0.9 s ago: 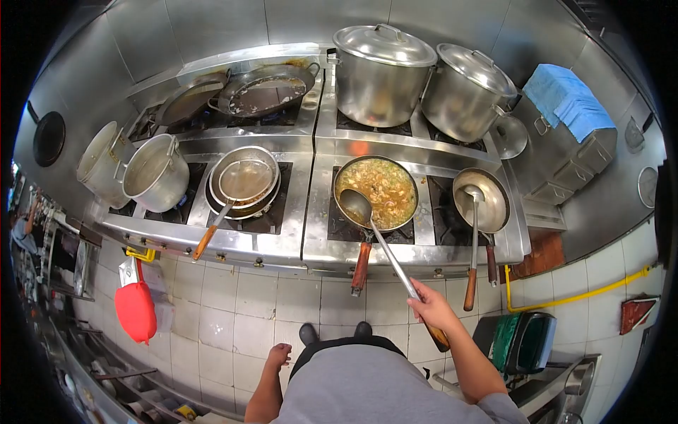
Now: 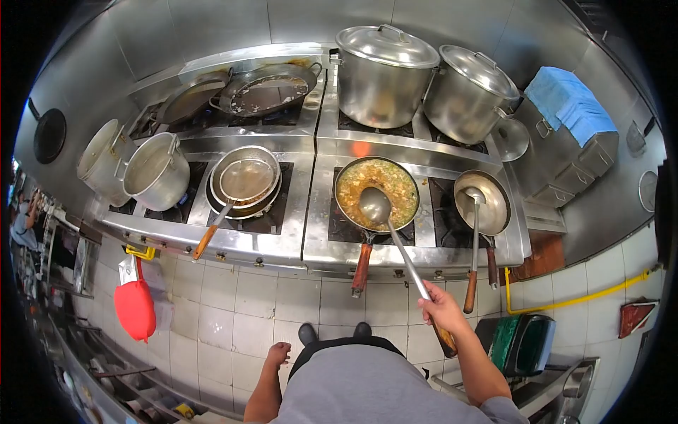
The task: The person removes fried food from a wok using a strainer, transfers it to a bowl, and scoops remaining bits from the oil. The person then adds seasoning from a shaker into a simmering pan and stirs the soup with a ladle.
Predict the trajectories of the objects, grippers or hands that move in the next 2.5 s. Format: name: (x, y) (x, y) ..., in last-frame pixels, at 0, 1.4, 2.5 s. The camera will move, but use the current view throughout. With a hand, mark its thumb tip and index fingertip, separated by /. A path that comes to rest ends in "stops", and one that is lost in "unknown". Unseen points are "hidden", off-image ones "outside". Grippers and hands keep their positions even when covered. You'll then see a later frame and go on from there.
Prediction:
long steel ladle with wooden handle: (410, 267) (409, 226) (414, 217)
right hand: (419, 299)/(420, 278) (411, 265)/(417, 244) (427, 234)/(429, 219)

